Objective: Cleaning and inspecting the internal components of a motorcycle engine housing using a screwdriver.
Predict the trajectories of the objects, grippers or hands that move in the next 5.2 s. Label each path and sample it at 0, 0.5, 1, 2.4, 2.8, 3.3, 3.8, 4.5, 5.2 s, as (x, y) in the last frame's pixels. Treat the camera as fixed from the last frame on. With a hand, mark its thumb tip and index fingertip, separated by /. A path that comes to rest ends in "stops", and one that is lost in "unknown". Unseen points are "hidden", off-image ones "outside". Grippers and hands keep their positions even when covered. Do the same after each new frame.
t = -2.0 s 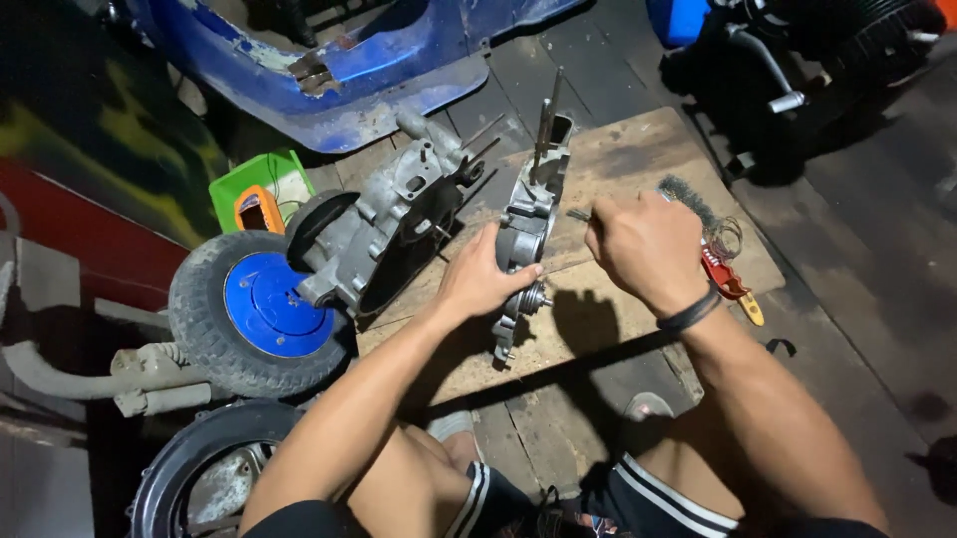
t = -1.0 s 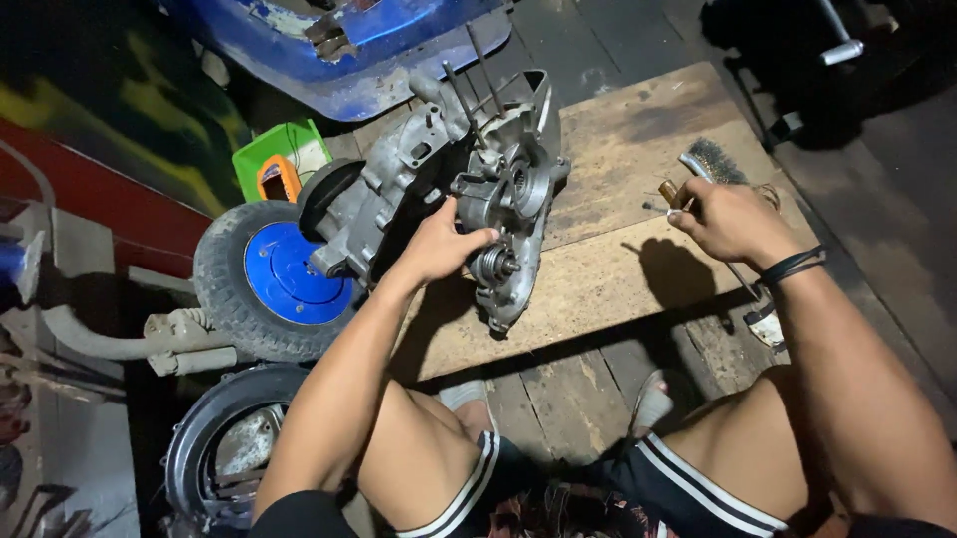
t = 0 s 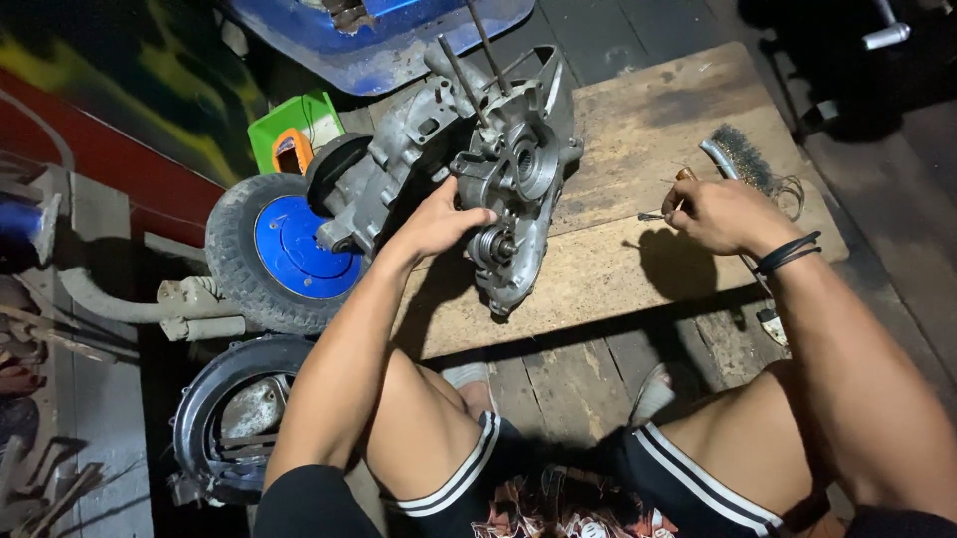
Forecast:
gray crankcase half with two long studs and round bearing seat: (522, 185) (522, 186) (521, 185) (543, 190) (565, 218) (540, 224) (537, 220) (533, 215) (531, 212)
small flat metal scraper tool: (655, 217) (658, 214) (658, 217) (686, 184) (711, 194) (696, 203) (660, 199) (635, 167) (602, 172)
left hand: (492, 216)/(481, 196) (498, 217)/(456, 174) (491, 221)/(475, 198) (539, 202)/(503, 190) (523, 221)/(511, 194) (495, 221)/(494, 198) (498, 202)/(478, 186) (489, 184)/(474, 180) (491, 189)/(479, 179)
right hand: (668, 215)/(678, 184) (671, 217)/(681, 186) (677, 229)/(670, 215) (706, 196)/(709, 185) (729, 203)/(731, 194) (714, 209)/(713, 203) (677, 205)/(675, 198) (642, 178)/(654, 177) (635, 184)/(632, 187)

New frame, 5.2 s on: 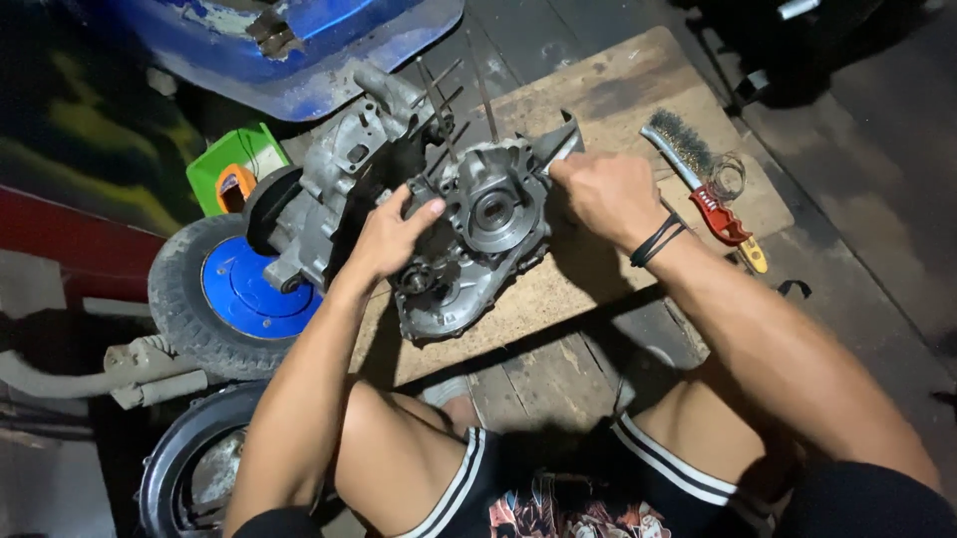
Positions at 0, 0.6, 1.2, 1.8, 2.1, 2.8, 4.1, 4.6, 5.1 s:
small flat metal scraper tool: (547, 172) (580, 143) (570, 151) (561, 160) (554, 162) (571, 169) (583, 212) (583, 205) (577, 206)
right hand: (581, 180)/(579, 183) (602, 149)/(602, 158) (602, 141)/(599, 140) (579, 175)/(583, 167) (571, 177)/(574, 171) (579, 173)/(597, 173) (597, 201)/(602, 208) (597, 189)/(599, 196) (599, 194)/(592, 204)

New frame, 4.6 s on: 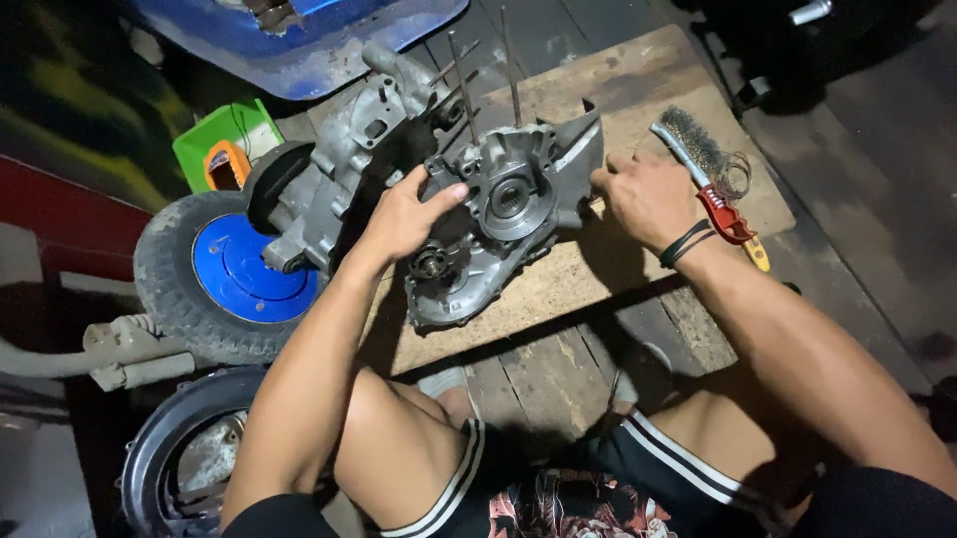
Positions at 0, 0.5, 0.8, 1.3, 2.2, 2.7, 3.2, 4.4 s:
small flat metal scraper tool: (594, 197) (588, 199) (592, 204) (616, 193) (655, 167) (605, 230) (605, 224) (591, 232)
left hand: (453, 193)/(439, 179) (463, 188)/(446, 176) (453, 191)/(437, 179) (457, 187)/(441, 174) (466, 191)/(450, 177) (469, 208)/(443, 196) (474, 217)/(444, 209) (466, 216)/(441, 203)
right hand: (609, 182)/(610, 189) (610, 187)/(602, 198) (609, 192)/(609, 204) (636, 202)/(640, 188) (673, 161)/(674, 158) (607, 244)/(615, 241) (606, 238)/(617, 243) (593, 253)/(600, 250)

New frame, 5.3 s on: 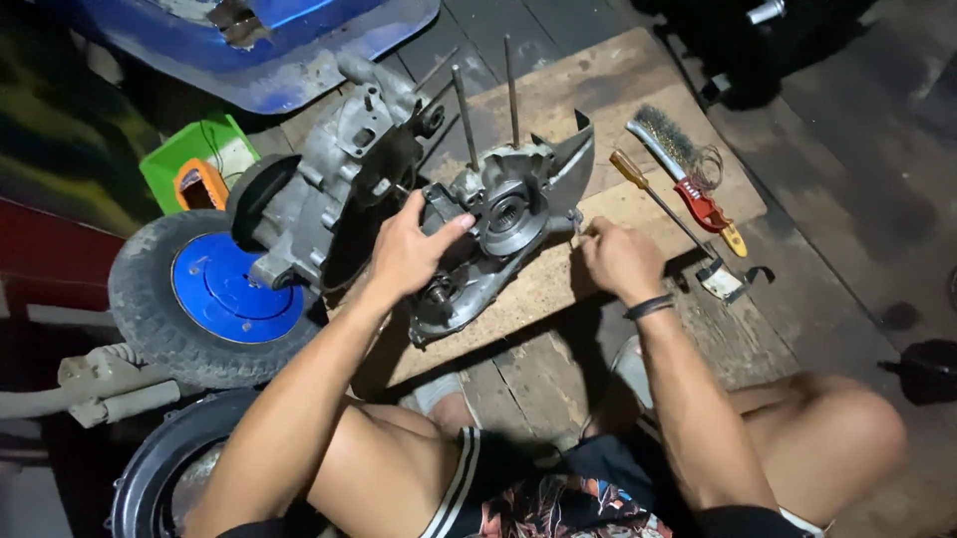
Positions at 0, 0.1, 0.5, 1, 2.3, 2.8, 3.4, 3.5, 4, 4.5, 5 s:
small flat metal scraper tool: (576, 226) (591, 219) (580, 226) (587, 216) (579, 221) (584, 223) (579, 232) (583, 220) (578, 227) (587, 222) (622, 187)
right hand: (583, 246)/(588, 242) (594, 235)/(600, 229) (590, 242)/(592, 240) (594, 235)/(597, 229) (594, 233)/(593, 230) (594, 231)/(591, 228) (583, 240)/(583, 238) (595, 232)/(595, 230) (590, 236)/(588, 234) (602, 233)/(604, 234) (623, 198)/(624, 197)

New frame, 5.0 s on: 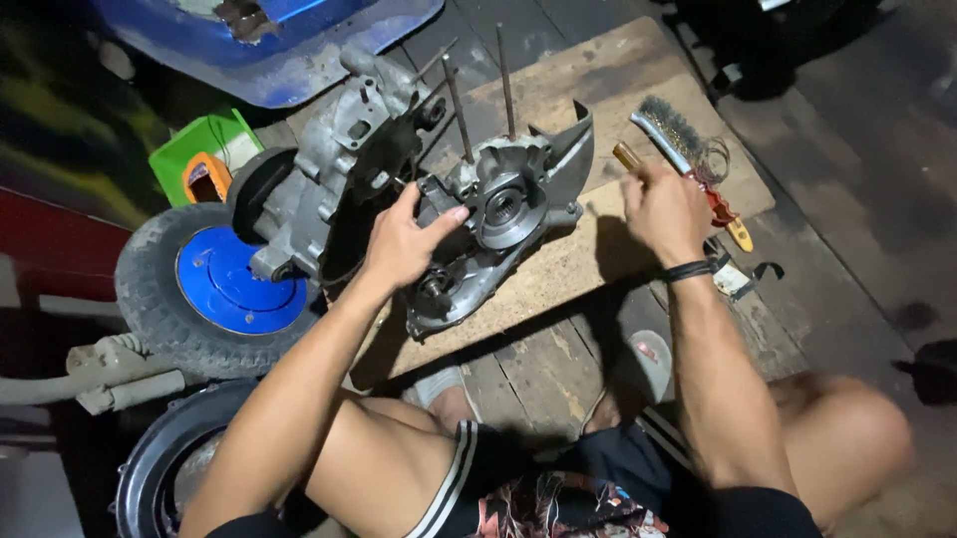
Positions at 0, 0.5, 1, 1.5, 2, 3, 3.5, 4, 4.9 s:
small flat metal scraper tool: (624, 175) (611, 182) (589, 212) (591, 205) (581, 213) (570, 210) (559, 214) (573, 199) (572, 184)
right hand: (625, 186)/(626, 185) (616, 191)/(616, 189) (594, 224)/(597, 222) (595, 222)/(606, 219) (592, 221)/(599, 223) (577, 221)/(585, 219) (569, 222)/(571, 222) (574, 192)/(574, 190) (572, 191)/(584, 191)

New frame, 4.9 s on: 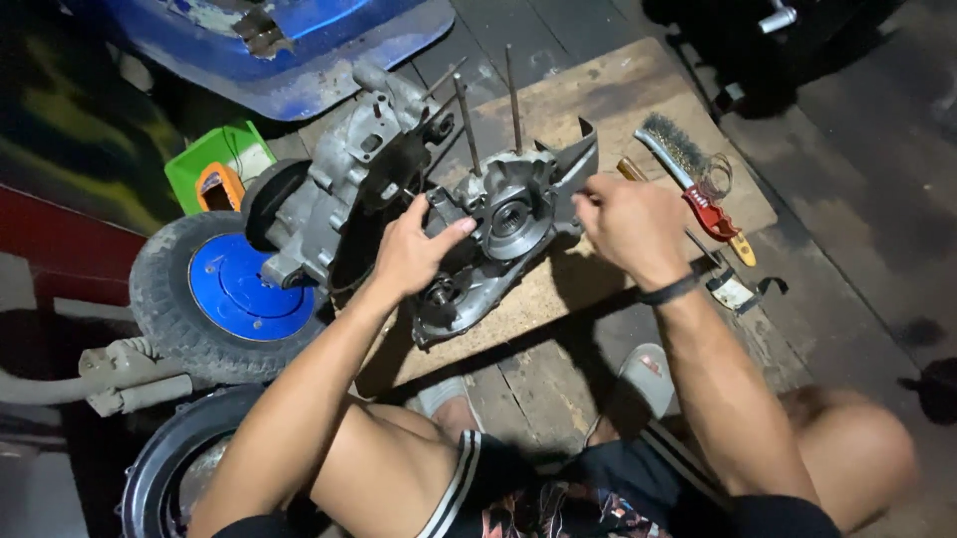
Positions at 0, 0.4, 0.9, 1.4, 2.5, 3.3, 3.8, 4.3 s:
gray crankcase half with two long studs and round bearing seat: (499, 229) (498, 228) (497, 229) (497, 229) (499, 232) (507, 244) (533, 242) (544, 241)
small flat metal scraper tool: (577, 199) (601, 180) (574, 200) (581, 187) hidden (629, 197) (639, 240) (647, 241)
left hand: (463, 225)/(438, 212) (461, 225)/(437, 212) (457, 226)/(435, 210) (456, 226)/(435, 210) (454, 226)/(436, 209) (464, 206)/(439, 192) (523, 172)/(486, 170) (537, 165)/(495, 172)
right hand: (578, 206)/(589, 206) (598, 188)/(604, 186) (581, 209)/(585, 204) (594, 197)/(600, 199) (617, 174)/(622, 184) (632, 207)/(620, 214) (643, 256)/(636, 257) (649, 254)/(647, 258)

